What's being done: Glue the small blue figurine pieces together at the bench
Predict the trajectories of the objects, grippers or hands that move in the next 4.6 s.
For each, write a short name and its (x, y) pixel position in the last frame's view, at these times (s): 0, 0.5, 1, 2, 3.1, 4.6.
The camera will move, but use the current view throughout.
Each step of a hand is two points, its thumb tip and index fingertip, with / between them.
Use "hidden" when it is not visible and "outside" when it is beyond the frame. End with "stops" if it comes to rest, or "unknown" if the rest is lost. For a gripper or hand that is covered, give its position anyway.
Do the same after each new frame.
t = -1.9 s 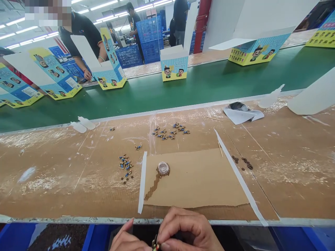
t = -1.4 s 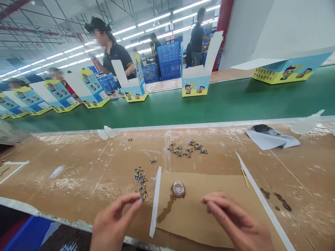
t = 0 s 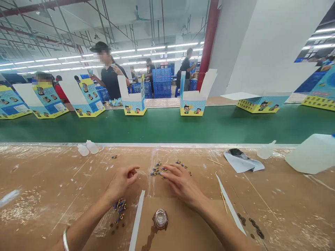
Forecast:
small blue figurine piece: hidden hidden outside (117, 245) (164, 214) (161, 212)
bunch of blue figurines: (169, 169) (181, 167) (180, 167) (187, 167) stops
right hand: (168, 181)/(160, 178) (159, 173)/(157, 166) (178, 174)/(174, 169) (184, 186)/(179, 183) (191, 183)/(184, 181) (197, 182)/(189, 179)

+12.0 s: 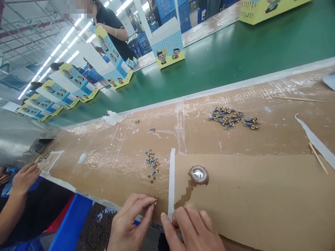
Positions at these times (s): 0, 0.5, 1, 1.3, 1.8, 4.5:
small blue figurine piece: (155, 201) (155, 207) (155, 208) (153, 208) (146, 209) (201, 170)
left hand: (151, 207)/(156, 203) (151, 210)/(157, 207) (150, 209)/(156, 209) (149, 208)/(155, 208) (141, 214)/(145, 211) (195, 171)/(205, 172)
right hand: (174, 215)/(166, 216) (164, 212)/(161, 208) (164, 213)/(160, 207) (167, 214)/(163, 210) (165, 216)/(161, 211) (262, 224)/(252, 205)

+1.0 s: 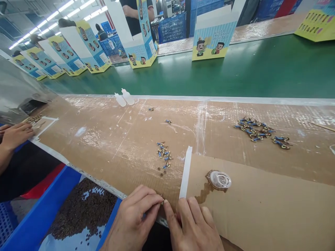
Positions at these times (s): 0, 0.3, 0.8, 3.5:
small blue figurine piece: (163, 202) (161, 202) (154, 201) (231, 177)
left hand: (157, 202)/(165, 204) (157, 200)/(164, 202) (148, 205)/(154, 203) (225, 177)/(235, 180)
right hand: (172, 210)/(167, 202) (177, 212)/(171, 206) (175, 213)/(168, 206) (291, 246)/(287, 225)

